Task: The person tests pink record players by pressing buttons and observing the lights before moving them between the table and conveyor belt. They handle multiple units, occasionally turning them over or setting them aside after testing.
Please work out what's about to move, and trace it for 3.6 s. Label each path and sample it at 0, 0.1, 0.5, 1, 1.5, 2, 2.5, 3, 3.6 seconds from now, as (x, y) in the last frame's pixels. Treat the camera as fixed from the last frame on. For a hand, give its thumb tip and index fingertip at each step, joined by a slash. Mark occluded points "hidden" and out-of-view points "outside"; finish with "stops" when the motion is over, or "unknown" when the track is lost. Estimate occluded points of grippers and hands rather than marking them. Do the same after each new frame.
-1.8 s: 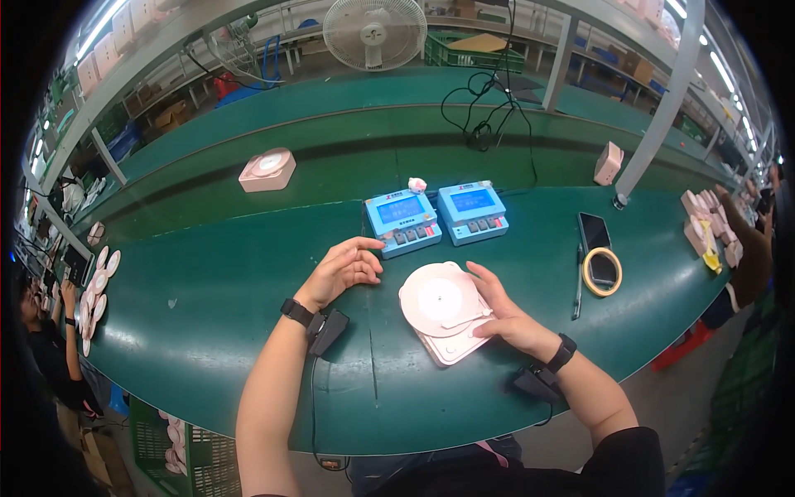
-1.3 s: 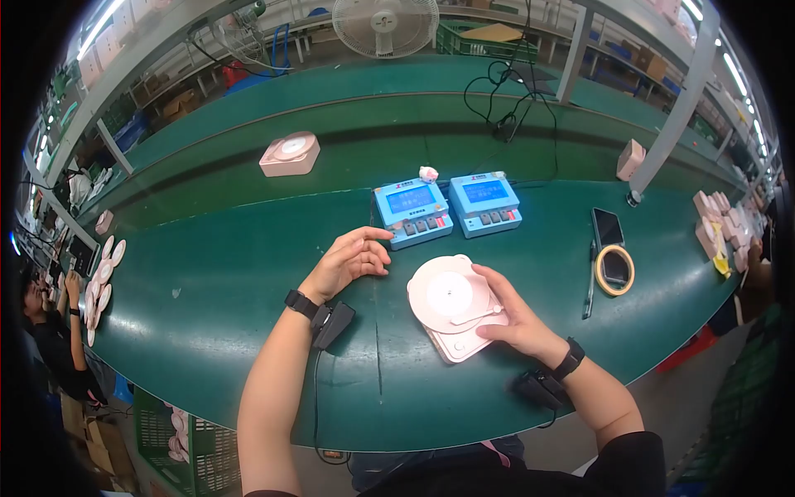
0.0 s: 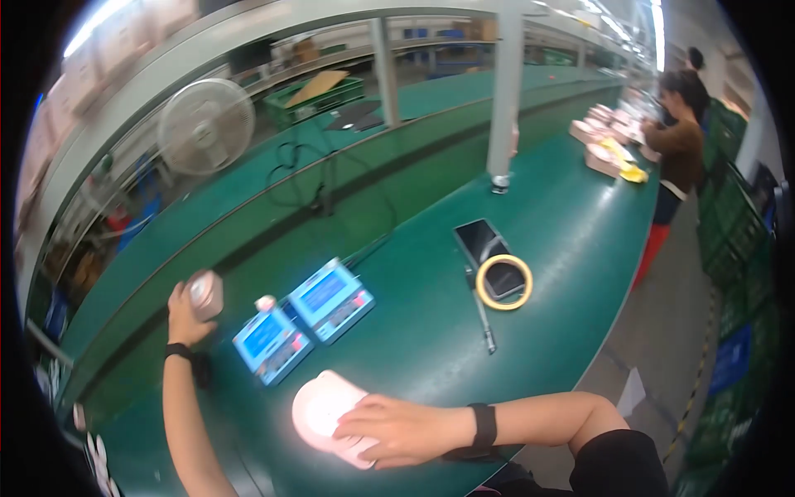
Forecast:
pink record player: (338, 419) (337, 417) (334, 420) (337, 415) (348, 414) (375, 387) (389, 367) (439, 344) (426, 328)
pink record player: (205, 296) (210, 290) (217, 282) (200, 367) (259, 437) (309, 447) (315, 449) (318, 445) (313, 452)
left hand: (209, 326)/(186, 283) (214, 321)/(193, 273) (218, 296)/(202, 257) (207, 384)/(168, 333) (248, 448)/(220, 404) (305, 467)/(264, 398) (307, 473)/(275, 407) stops
right hand: (378, 464)/(365, 456) (376, 465)/(365, 456) (379, 472)/(371, 460) (375, 462)/(366, 454) (372, 452)/(373, 445) (393, 421)/(393, 412) (404, 397)/(399, 386) (404, 336)/(401, 311) (419, 294)/(427, 266)

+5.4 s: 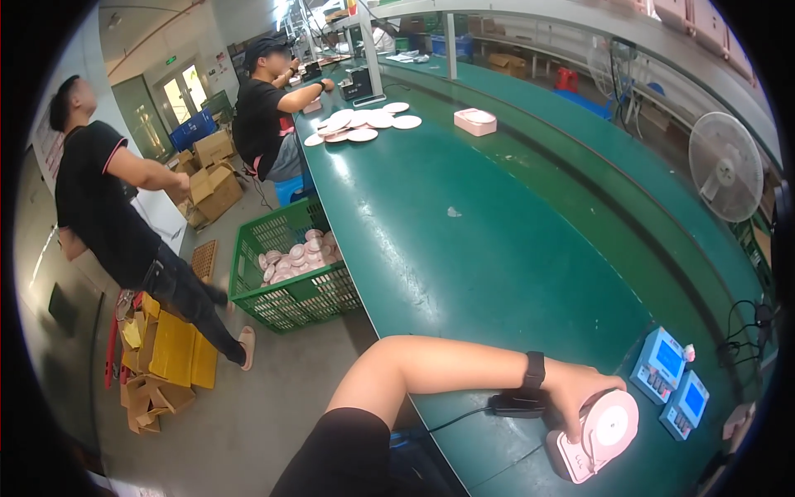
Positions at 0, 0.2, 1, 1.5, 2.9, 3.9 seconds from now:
left hand: (566, 442)/(622, 394) (566, 443)/(625, 395) (572, 441)/(629, 390) (575, 435)/(632, 381) (572, 430)/(627, 386) (573, 427)/(627, 387)

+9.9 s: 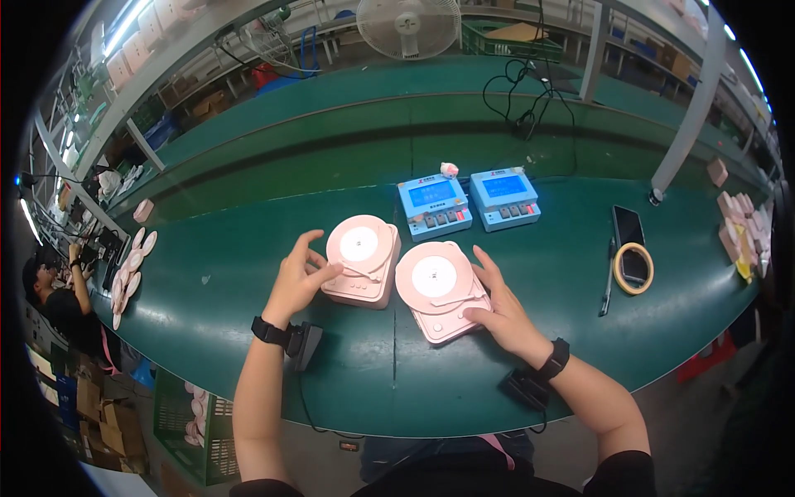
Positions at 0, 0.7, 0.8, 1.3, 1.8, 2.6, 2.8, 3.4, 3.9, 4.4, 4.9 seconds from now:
pink record player: (443, 291) (441, 291) (438, 292) (442, 292) (441, 293) (439, 303) (474, 307) stops
pink record player: (361, 261) (352, 256) (352, 256) (347, 256) (345, 259) (359, 258) (350, 267) (336, 271) stops
left hand: (336, 273)/(316, 239) (336, 284)/(335, 255) (335, 284)/(334, 255) (337, 282)/(336, 254) (335, 284)/(334, 256) (332, 275)/(325, 252) (372, 272)/(350, 232) (367, 275)/(342, 228) stops
right hand: (464, 316)/(474, 249) (468, 329)/(467, 273) (465, 347)/(449, 307) (458, 357)/(440, 333) (452, 362)/(439, 336) (450, 365)/(450, 349) (485, 366)/(481, 349) stops

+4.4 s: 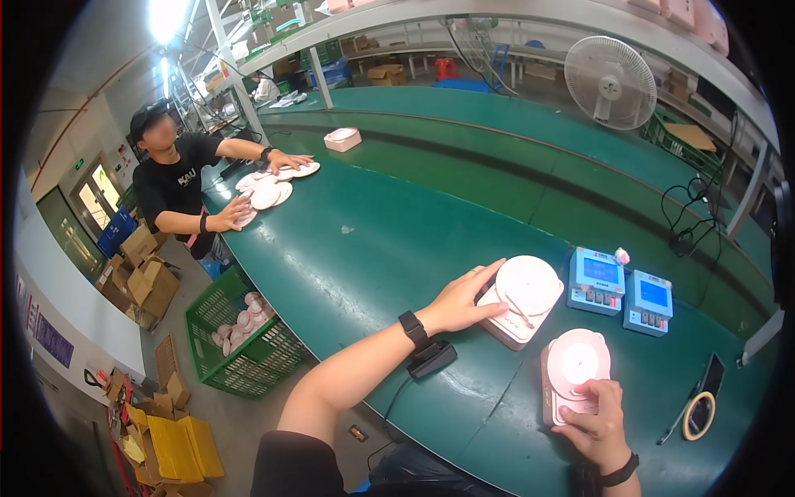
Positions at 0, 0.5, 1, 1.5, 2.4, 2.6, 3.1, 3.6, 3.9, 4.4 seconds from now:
pink record player: (575, 378) (576, 377) (575, 375) (579, 377) (645, 371) (667, 372) (684, 381) (679, 376) (672, 377) (701, 366)

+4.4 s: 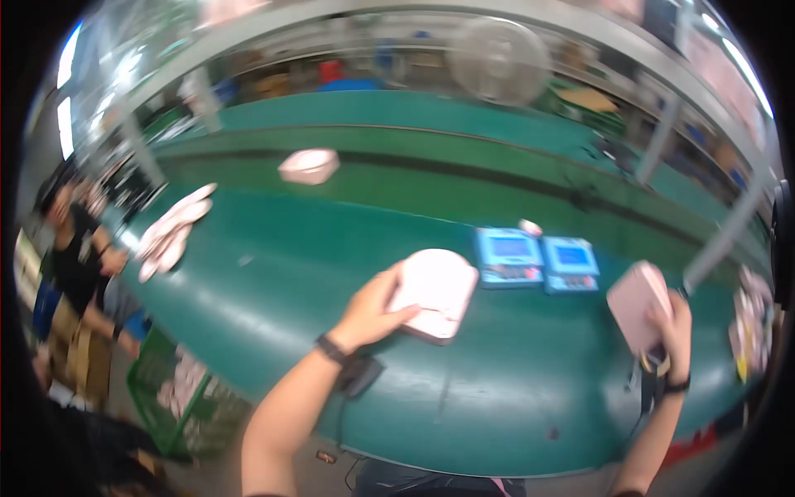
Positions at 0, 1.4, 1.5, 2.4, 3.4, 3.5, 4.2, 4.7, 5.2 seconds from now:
pink record player: (641, 307) (688, 236) (688, 236) (688, 236) (688, 236) (688, 236) (688, 236) (688, 236) hidden
pink record player: (432, 293) (495, 362) (509, 367) hidden (506, 356) (524, 358) (519, 356) stops
left hand: (418, 310)/(408, 262) (456, 351)/(451, 351) (462, 361)/(458, 359) (449, 365)/(454, 352) (452, 364)/(458, 346) (466, 362)/(472, 345) (465, 362)/(469, 347) (457, 363)/(465, 347) (469, 243)/(473, 212)
right hand: (651, 312)/(657, 294) (529, 408)/(557, 330) (524, 411)/(550, 333) unknown

